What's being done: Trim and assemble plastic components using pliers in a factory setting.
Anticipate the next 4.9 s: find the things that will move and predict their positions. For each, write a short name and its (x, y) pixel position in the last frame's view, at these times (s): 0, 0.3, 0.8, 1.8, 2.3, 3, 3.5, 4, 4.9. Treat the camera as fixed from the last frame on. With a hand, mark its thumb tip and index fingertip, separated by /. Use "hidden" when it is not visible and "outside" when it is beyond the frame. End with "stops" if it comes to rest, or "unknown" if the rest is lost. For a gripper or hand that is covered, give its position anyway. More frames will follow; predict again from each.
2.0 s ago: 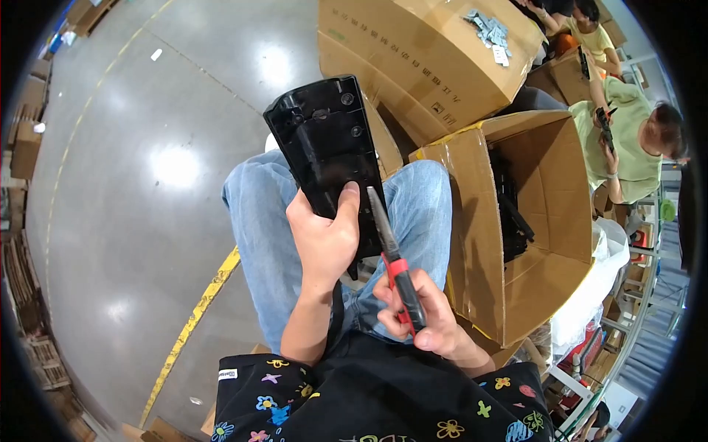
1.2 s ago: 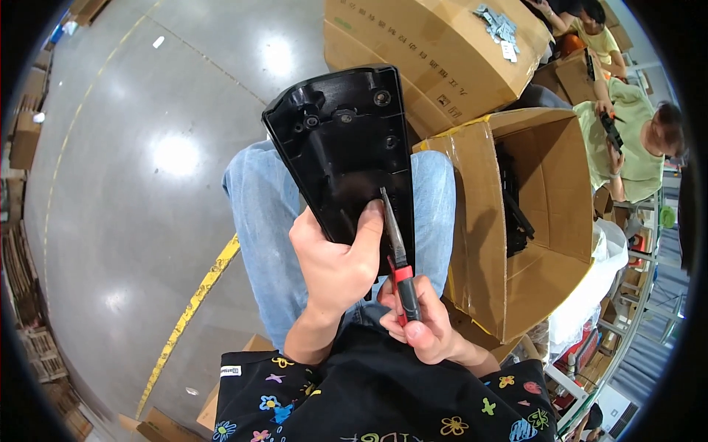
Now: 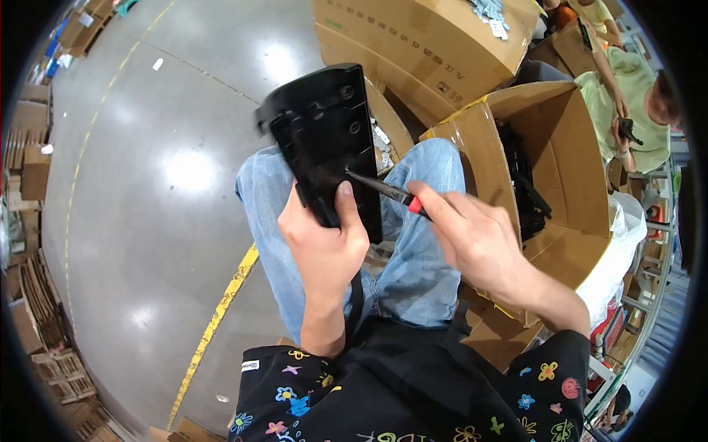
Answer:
red-handled needle-nose pliers: (412, 202) (438, 172) (520, 111) (390, 236) (390, 236) (381, 249) (390, 281) (382, 278) (428, 173)
black plastic housing: (329, 152) (274, 171) (363, 210) (356, 129) (344, 128) (341, 144) (353, 137) (352, 136) (298, 147)
left hand: (345, 187)/(336, 173) (313, 185)/(305, 173) (278, 225)/(333, 181) (321, 198)/(336, 148) (323, 207)/(318, 143) (319, 209)/(314, 158) (327, 239)/(356, 167) (321, 251)/(353, 175) (280, 207)/(308, 150)
right hand: (438, 221)/(418, 189) (436, 206)/(435, 150) (513, 140)/(512, 114) (479, 301)/(388, 294) (462, 280)/(408, 294) (422, 310)/(394, 292) (434, 330)/(332, 284) (387, 312)/(369, 313) (384, 256)/(412, 155)

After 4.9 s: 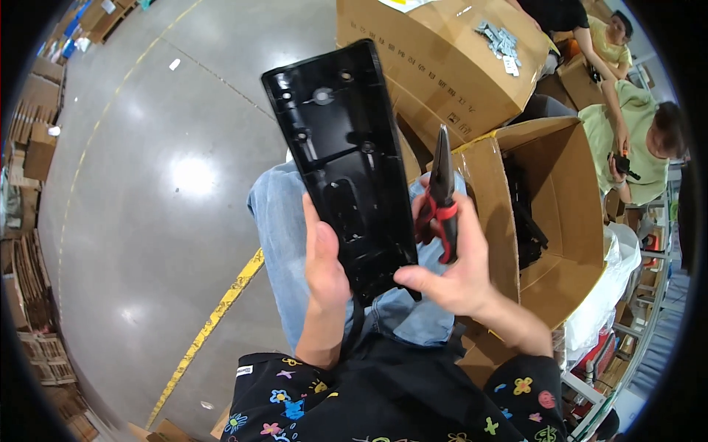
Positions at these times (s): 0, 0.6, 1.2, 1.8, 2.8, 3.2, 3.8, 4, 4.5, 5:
red-handled needle-nose pliers: (441, 201) (492, 232) (493, 233) (495, 229) (477, 183) (507, 59) (434, 125) (442, 150) (545, 184) (471, 233)
black plastic housing: (345, 171) (411, 183) (403, 184) (410, 186) (420, 172) (479, 52) (487, 31) (487, 31) (487, 31) hidden
left hand: (305, 222)/(330, 171) (392, 241)/(357, 179) (388, 247)/(336, 199) (390, 251)/(335, 211) (391, 207)/(365, 175) (360, 182)/(368, 188) (351, 103)/(363, 101) (372, 102)/(387, 98) (351, 141)/(351, 139) (290, 136)/(291, 136)
right hand: (397, 273)/(428, 184) (445, 259)/(474, 214) (443, 261)/(471, 216) (448, 260)/(476, 210) (452, 211)/(466, 180) (491, 60)/(498, 63) (422, 138)/(435, 111) (438, 166)/(450, 142) (537, 170)/(532, 187) (467, 243)/(473, 231)

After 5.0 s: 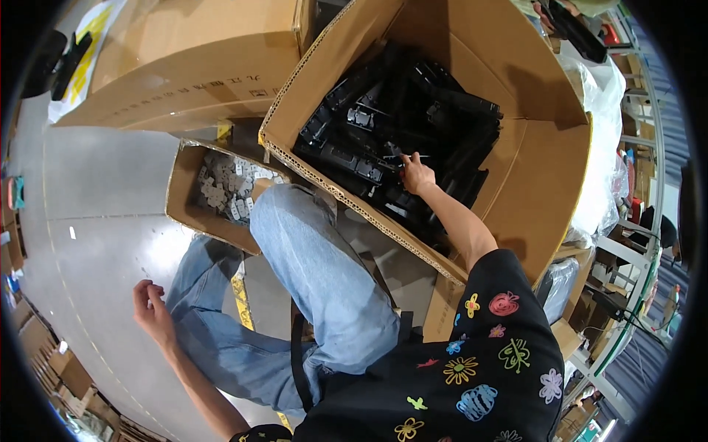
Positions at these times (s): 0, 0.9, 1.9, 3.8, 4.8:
red-handled needle-nose pliers: (403, 161) (251, 360) hidden (281, 188) (263, 214)
black plastic housing: hidden (164, 259) (132, 283) (173, 234) (121, 289)
left hand: (149, 286)/(150, 282) (143, 254)/(180, 211) (110, 292)/(113, 272) (184, 262)/(177, 248) (111, 283)/(108, 277)
right hand: (404, 175)/(403, 156) (249, 333)/(226, 340) (270, 220)/(266, 212) (282, 198)/(284, 191) (266, 219)/(271, 212)

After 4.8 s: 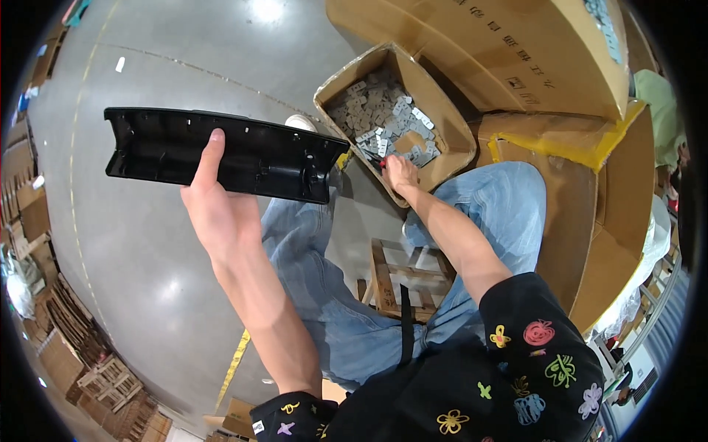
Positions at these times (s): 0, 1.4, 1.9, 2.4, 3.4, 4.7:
red-handled needle-nose pliers: (383, 164) (401, 167) (411, 117) (557, 368) (501, 388) (479, 407)
black plastic housing: (227, 155) (239, 152) (251, 189) (459, 437) (398, 342) (374, 441)
small slotted metal plate: hidden hidden (378, 119) (504, 400) hidden hidden
left hand: (219, 136)/(209, 123) (224, 128)/(218, 115) (306, 180)/(290, 153) (494, 422)/(497, 414) (444, 343)/(446, 320) outside/(388, 431)
right hand: (384, 170)/(391, 167) (393, 168)/(398, 167) (400, 113)/(402, 113) (520, 395)/(521, 372) (500, 429)/(488, 402) outside/(462, 428)

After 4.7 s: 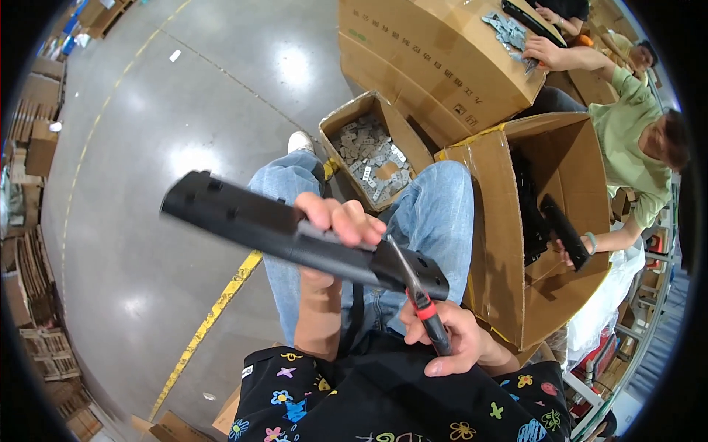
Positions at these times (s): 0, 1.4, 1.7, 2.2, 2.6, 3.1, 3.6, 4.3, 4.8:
red-handled needle-nose pliers: (424, 306) (400, 264) (404, 272) (416, 272) (413, 274) (419, 278) (432, 235) (424, 215) (544, 132)
black plastic housing: (304, 235) (338, 178) (339, 182) (338, 185) (337, 183) (335, 185) (348, 179) (299, 171) (391, 233)
left hand: (309, 240)/(319, 219) (367, 212)/(364, 203) (366, 218)/(364, 210) (375, 218)/(371, 205) (375, 218)/(368, 205) (376, 223)/(370, 211) (362, 218)/(355, 207) (324, 188)/(314, 176) (312, 204)/(376, 182)
right hand: (424, 378)/(408, 339) (407, 314)/(394, 300) (410, 325)/(400, 310) (443, 320)/(403, 300) (456, 315)/(412, 303) (455, 310)/(399, 288) (452, 257)/(439, 222) (416, 255)/(423, 216) (532, 156)/(533, 132)

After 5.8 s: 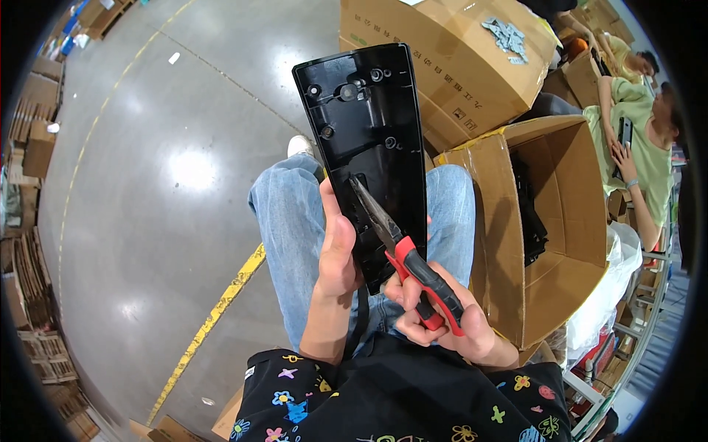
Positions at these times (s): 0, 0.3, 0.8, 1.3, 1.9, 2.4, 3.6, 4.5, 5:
red-handled needle-nose pliers: (402, 249) (407, 249) (391, 263) (403, 280) (409, 287) (416, 291) (442, 216) (489, 234) (455, 238)
black plastic housing: (371, 160) (375, 159) (366, 170) (373, 173) (370, 172) (376, 174) (375, 167) (408, 166) (410, 185)
left hand: (338, 214)/(355, 167) (339, 218)/(355, 162) (338, 222)/(340, 174) (336, 241)/(354, 188) (346, 255)/(355, 192) (355, 267)/(359, 199) (357, 253)/(332, 179) (396, 229)/(381, 181) (397, 229)/(381, 185)
right hand: (485, 310)/(399, 299) (496, 291)/(409, 302) (427, 315)/(397, 310) (446, 342)/(414, 308) (482, 321)/(384, 302) (477, 304)/(395, 303) (470, 226)/(460, 198) (441, 253)/(465, 238) (439, 247)/(450, 223)

